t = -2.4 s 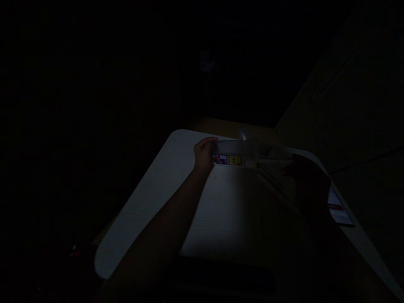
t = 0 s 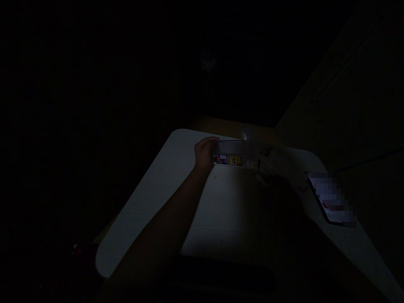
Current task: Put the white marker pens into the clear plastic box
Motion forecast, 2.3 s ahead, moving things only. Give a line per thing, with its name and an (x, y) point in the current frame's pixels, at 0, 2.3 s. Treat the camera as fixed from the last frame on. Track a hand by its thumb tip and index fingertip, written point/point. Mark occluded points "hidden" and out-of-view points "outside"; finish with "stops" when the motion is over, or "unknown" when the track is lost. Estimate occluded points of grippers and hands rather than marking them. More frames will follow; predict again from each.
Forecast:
right hand: (263, 185)/(262, 176) (292, 163)/(287, 155)

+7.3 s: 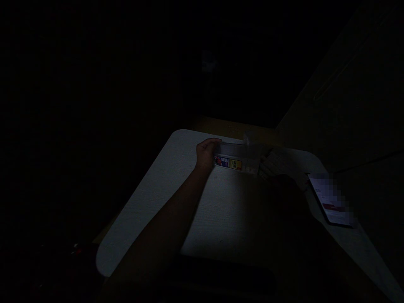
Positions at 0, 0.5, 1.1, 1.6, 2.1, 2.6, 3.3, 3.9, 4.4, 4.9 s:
white marker pen: hidden hidden (261, 194) (266, 190) (273, 176) (281, 161) hidden hidden hidden hidden
right hand: (273, 187)/(267, 182) (261, 180)/(262, 173) (254, 192)/(247, 180) (256, 186)/(258, 177) unknown

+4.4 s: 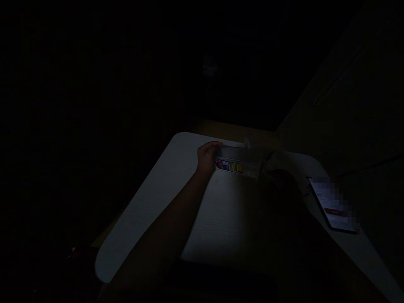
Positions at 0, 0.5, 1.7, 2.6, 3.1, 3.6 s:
white marker pen: hidden hidden hidden (273, 168) (248, 163) hidden
right hand: (271, 181)/(263, 174) (260, 180)/(262, 172) unknown

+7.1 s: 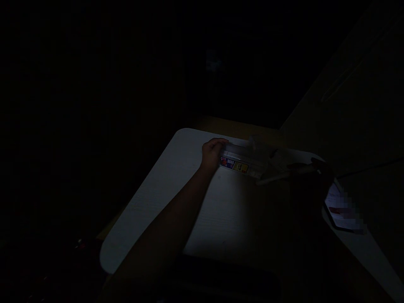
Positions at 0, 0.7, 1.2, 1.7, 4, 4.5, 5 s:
white marker pen: hidden (279, 177) (308, 171) (278, 162) hidden hidden hidden

